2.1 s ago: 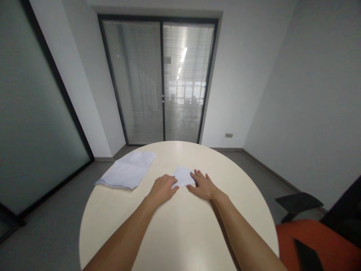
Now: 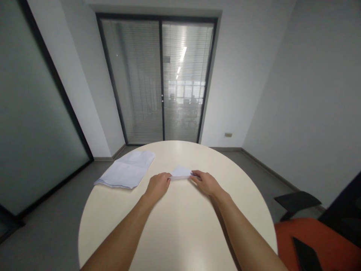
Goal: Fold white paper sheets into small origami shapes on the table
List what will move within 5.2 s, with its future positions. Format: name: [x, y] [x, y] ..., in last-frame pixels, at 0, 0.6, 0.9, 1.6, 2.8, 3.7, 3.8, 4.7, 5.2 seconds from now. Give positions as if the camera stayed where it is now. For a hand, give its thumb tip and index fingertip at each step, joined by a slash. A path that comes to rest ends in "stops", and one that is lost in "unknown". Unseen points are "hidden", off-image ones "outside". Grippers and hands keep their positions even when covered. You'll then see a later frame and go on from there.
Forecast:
left hand: [169, 179]/[171, 179] [167, 176]/[167, 179] [167, 177]/[165, 179] [163, 178]/[162, 177] [182, 190]/[184, 182] [178, 187]/[182, 179] [177, 186]/[181, 178] [175, 179]/[175, 181] [174, 178]/[175, 179]
right hand: [191, 177]/[191, 173] [198, 175]/[197, 171] [198, 175]/[198, 171] [198, 176]/[198, 171] [186, 183]/[189, 173] [191, 180]/[191, 174] [191, 180]/[190, 176] [189, 180]/[189, 176] [193, 179]/[190, 173]

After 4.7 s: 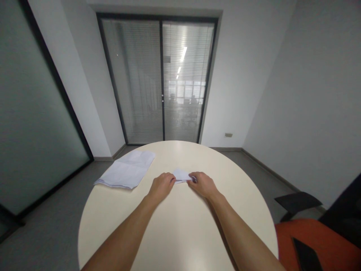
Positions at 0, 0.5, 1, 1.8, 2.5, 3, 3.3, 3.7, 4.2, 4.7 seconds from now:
folded white origami paper: [182, 175] [182, 176] [182, 175] [181, 173] [180, 168] [177, 165] [178, 165] [175, 173] [179, 185] [181, 186]
left hand: [174, 180]/[175, 181] [174, 178]/[175, 180] [173, 180]/[173, 178] [165, 175]/[165, 176] [173, 174]/[172, 174] [178, 174]/[182, 171] [178, 172]/[180, 171] [173, 176]/[167, 165] [178, 188]/[177, 178] [180, 191]/[180, 180]
right hand: [189, 181]/[189, 176] [193, 179]/[190, 174] [197, 179]/[190, 173] [197, 174]/[193, 170] [189, 170]/[186, 167] [180, 178]/[176, 172] [181, 179]/[175, 174] [179, 183]/[175, 184] [181, 183]/[175, 181] [185, 182]/[179, 180]

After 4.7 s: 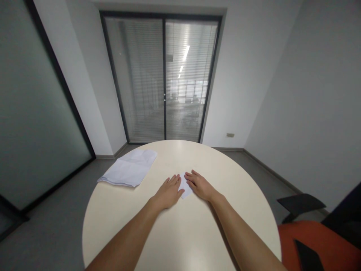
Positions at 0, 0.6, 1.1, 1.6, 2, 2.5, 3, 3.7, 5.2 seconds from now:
left hand: [183, 190]/[182, 179] [184, 193]/[185, 183] [187, 198]/[186, 181] [183, 193]/[182, 180] [181, 190]/[181, 184] [178, 185]/[179, 183] [176, 178]/[178, 181] [175, 181]/[178, 175] [179, 183]/[183, 181]

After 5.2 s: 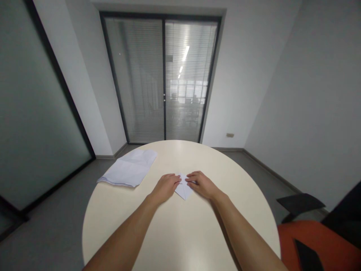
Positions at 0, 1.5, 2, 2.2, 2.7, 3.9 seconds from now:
folded white origami paper: [183, 187] [184, 181] stops
right hand: [188, 183]/[184, 181] [190, 181]/[188, 173] [187, 183]/[186, 174] [190, 180]/[190, 172] [189, 181]/[187, 175] [196, 176]/[190, 170]

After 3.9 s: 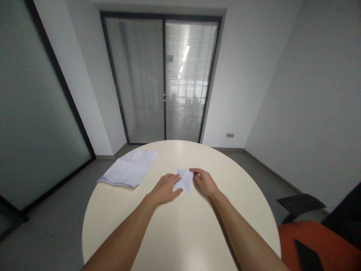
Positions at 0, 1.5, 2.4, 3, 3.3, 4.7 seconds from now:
folded white origami paper: [185, 180] [183, 172] [183, 182] [183, 185] [183, 186] [183, 181]
left hand: [181, 190]/[182, 179] [174, 171]/[174, 174] [171, 180]/[177, 178] [171, 182]/[177, 183] [173, 184]/[178, 185] [181, 178]/[181, 178]
right hand: [196, 176]/[190, 170] [194, 170]/[192, 172] [194, 178]/[190, 178] [197, 181]/[189, 179] [192, 180]/[189, 181] [186, 177]/[183, 178]

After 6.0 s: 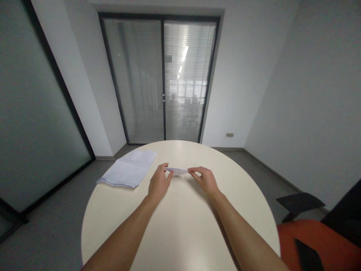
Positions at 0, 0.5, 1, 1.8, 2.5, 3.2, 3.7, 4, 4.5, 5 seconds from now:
folded white origami paper: [178, 172] [180, 177] [180, 174] [181, 176] [181, 177] [180, 176] [180, 177] [179, 178] [181, 179] [182, 176]
left hand: [171, 171]/[169, 165] [174, 174]/[177, 169] [173, 174]/[175, 170] [179, 177]/[180, 170] [179, 178]/[179, 167] [178, 177]/[180, 169] [177, 177]/[176, 166] [173, 179]/[176, 168] [172, 180]/[180, 173] [172, 180]/[179, 178]
right hand: [190, 172]/[187, 171] [186, 178]/[184, 176] [186, 176]/[184, 176] [181, 181]/[180, 173] [181, 180]/[180, 169] [181, 180]/[179, 170] [183, 181]/[179, 171] [186, 179]/[180, 170] [190, 178]/[184, 173] [185, 177]/[184, 169]

